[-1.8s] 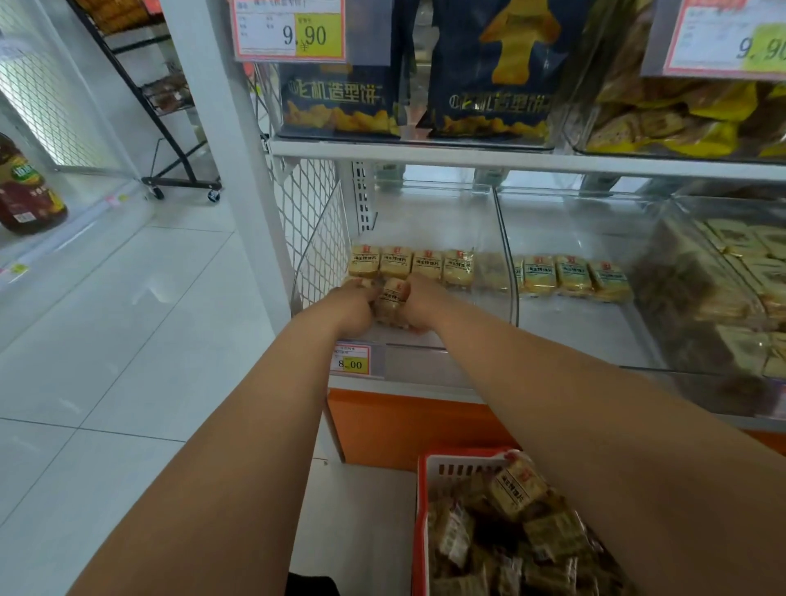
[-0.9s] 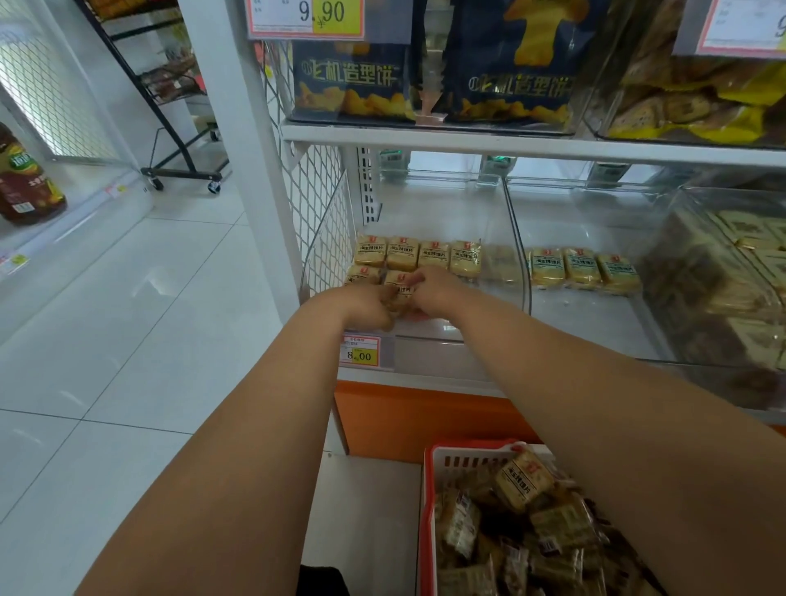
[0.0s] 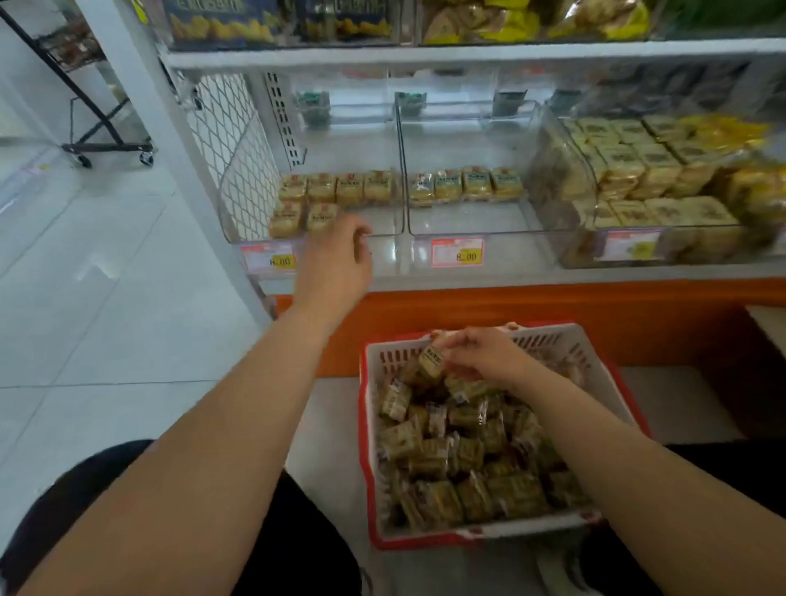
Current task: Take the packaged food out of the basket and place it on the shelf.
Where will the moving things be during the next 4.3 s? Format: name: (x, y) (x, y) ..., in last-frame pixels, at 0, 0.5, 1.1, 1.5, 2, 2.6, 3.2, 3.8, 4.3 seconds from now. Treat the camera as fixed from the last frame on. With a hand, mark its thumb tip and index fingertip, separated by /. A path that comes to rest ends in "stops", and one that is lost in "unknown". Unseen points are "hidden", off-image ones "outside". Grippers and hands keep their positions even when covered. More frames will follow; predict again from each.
red-label cracker packet: hidden (442, 454) (450, 462) (423, 312) (359, 187) (345, 205) (348, 210) (341, 210) (338, 208)
left hand: (363, 236)/(369, 225) (418, 485)/(435, 451) (441, 456)/(460, 427) (411, 313)/(412, 285) (341, 175)/(341, 168) (334, 241)/(332, 195) (323, 234)/(325, 195) (298, 234)/(317, 200) (312, 229)/(326, 193)
right hand: (445, 354)/(441, 351) (471, 483)/(456, 477) (462, 459)/(447, 440) (435, 322)/(432, 310) (355, 221)/(367, 182) (349, 218)/(349, 193) (347, 220)/(355, 201) (343, 216)/(345, 201) (335, 214)/(338, 200)

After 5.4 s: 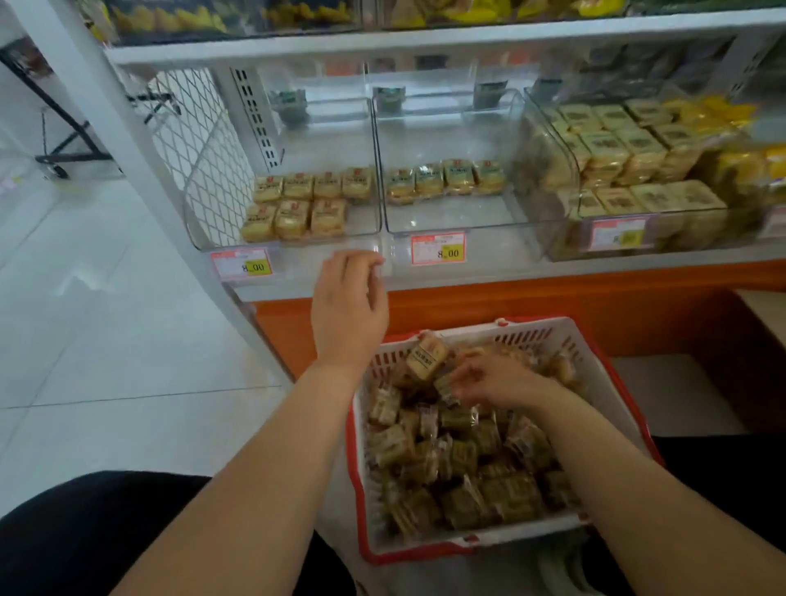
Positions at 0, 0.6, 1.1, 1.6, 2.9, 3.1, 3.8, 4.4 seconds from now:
red-label cracker packet: hidden (442, 463) (456, 351) (444, 333) (357, 189) (357, 192) stops
left hand: (372, 270)/(378, 259) (408, 439)/(403, 403) (428, 341)/(434, 333) (431, 329)/(429, 272) (346, 214)/(354, 181) (350, 225)/(354, 189) (330, 227)/(343, 203) (331, 224)/(343, 219)
right hand: (455, 392)/(444, 381) (466, 451)/(455, 439) (461, 349)/(457, 340) (436, 309)/(438, 275) (402, 207)/(407, 185) (402, 208)/(407, 186) (402, 211)/(405, 191) (402, 214)/(405, 194)

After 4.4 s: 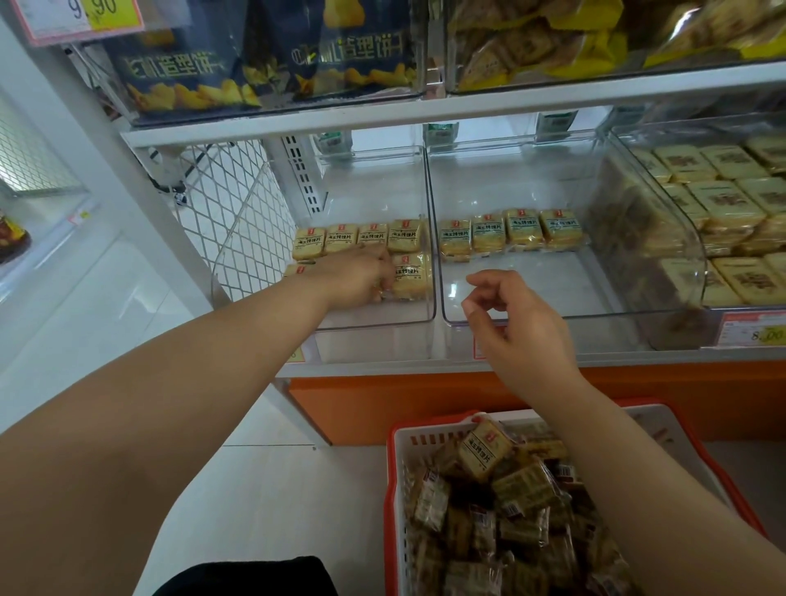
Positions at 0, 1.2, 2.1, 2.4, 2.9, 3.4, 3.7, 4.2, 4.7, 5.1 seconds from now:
red-label cracker packet: hidden hidden hidden hidden hidden hidden hidden hidden (486, 575) (506, 534)
left hand: (377, 292)/(390, 286) (330, 300)/(332, 253) (304, 292)/(318, 286) (308, 291)/(312, 281) (309, 283)/(312, 285) (317, 287)/(317, 274) (323, 298)/(327, 279) (486, 432)/(494, 417) outside/(485, 533) (483, 573)/(508, 502)
right hand: (466, 304)/(469, 277) (460, 302)/(464, 278) (460, 304)/(463, 279) (461, 305)/(462, 279) (458, 308)/(458, 281) (454, 305)/(454, 283) (477, 310)/(471, 290) (536, 474)/(539, 456) (524, 533)/(537, 496) (550, 478)/(540, 461)

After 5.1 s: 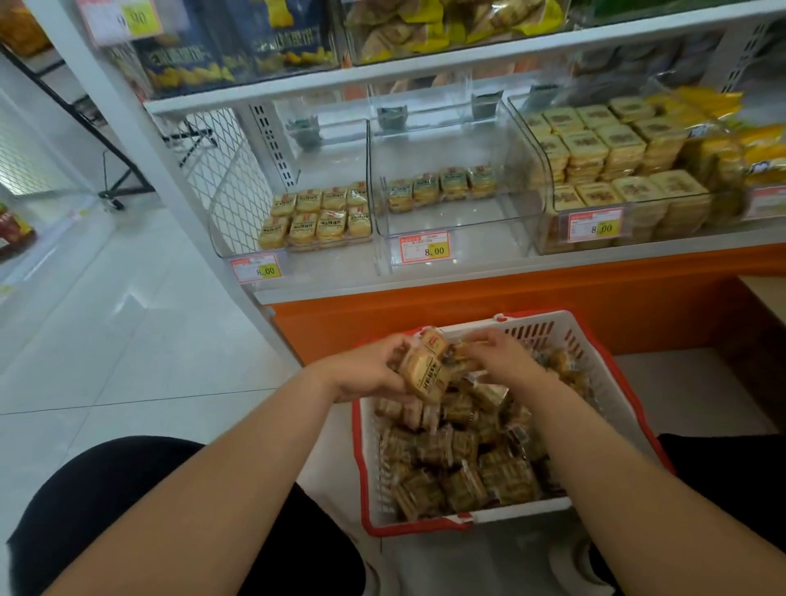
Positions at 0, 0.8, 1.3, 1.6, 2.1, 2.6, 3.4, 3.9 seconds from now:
red-label cracker packet: (424, 371) (345, 244) (358, 241) (362, 255) stops
red-label cracker packet: hidden hidden hidden hidden hidden (458, 349) (378, 236) (324, 226)
left hand: (409, 398)/(428, 356) (354, 234)/(347, 236) (352, 238)/(339, 238) (357, 245)/(352, 251) (372, 222)/(371, 217) (457, 406)/(448, 323) (388, 268)/(379, 198) (317, 251)/(327, 225)
right hand: (462, 346)/(459, 340) (358, 222)/(356, 192) (413, 221)/(409, 210) (419, 233)/(418, 222) (459, 339)/(463, 328) (468, 341)/(452, 345) (413, 235)/(414, 231) (389, 239)/(397, 222)

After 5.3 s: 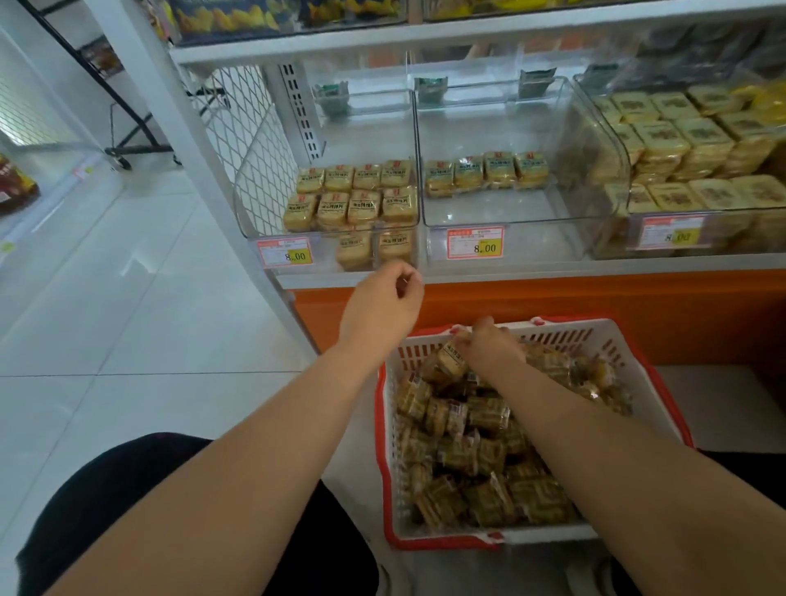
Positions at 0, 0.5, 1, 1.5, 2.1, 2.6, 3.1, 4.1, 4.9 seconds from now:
red-label cracker packet: (450, 361) (419, 281) (327, 202) (333, 246) (328, 260) (331, 254) (334, 249) (324, 244) (324, 244)
left hand: (419, 276)/(423, 284) (416, 275)/(418, 249) (307, 183)/(303, 174) (323, 236)/(315, 232) (369, 227)/(369, 229) (350, 226)/(355, 235) (313, 222)/(316, 232) (433, 419)/(432, 420) (442, 380)/(446, 397)
right hand: (460, 337)/(475, 332) (425, 269)/(436, 242) (359, 185)/(352, 179) (376, 200)/(359, 189) (379, 234)/(382, 228) (381, 213)/(387, 215) (389, 207)/(387, 212) (465, 460)/(467, 457) (452, 424)/(446, 405)

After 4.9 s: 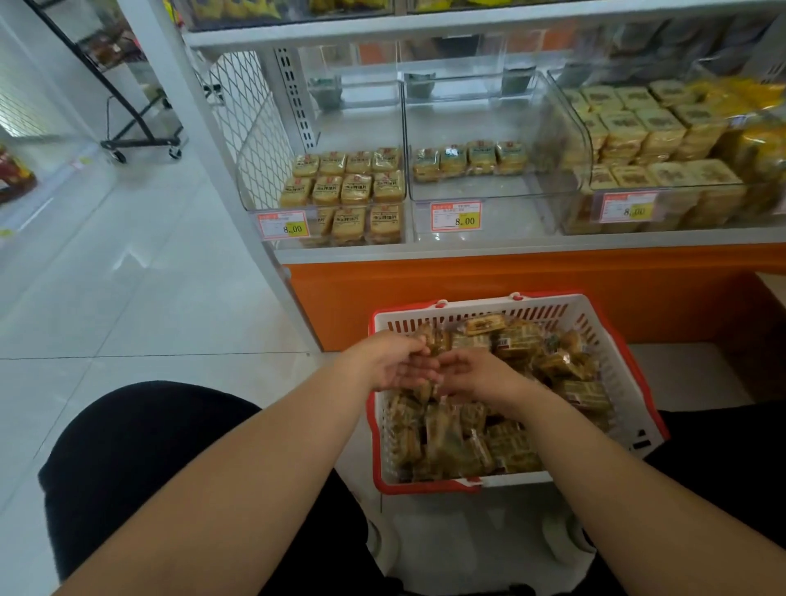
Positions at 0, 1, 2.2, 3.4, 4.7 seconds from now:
green-label cracker packet: hidden (467, 335) (425, 187) (431, 179) (431, 179)
left hand: (426, 341)/(430, 356) (458, 316)/(457, 314) (404, 173)/(397, 175) (455, 309)/(452, 313) (440, 309)/(447, 297)
right hand: (434, 378)/(430, 364) (473, 339)/(469, 309) (426, 200)/(424, 171) (477, 292)/(471, 282) (485, 305)/(473, 298)

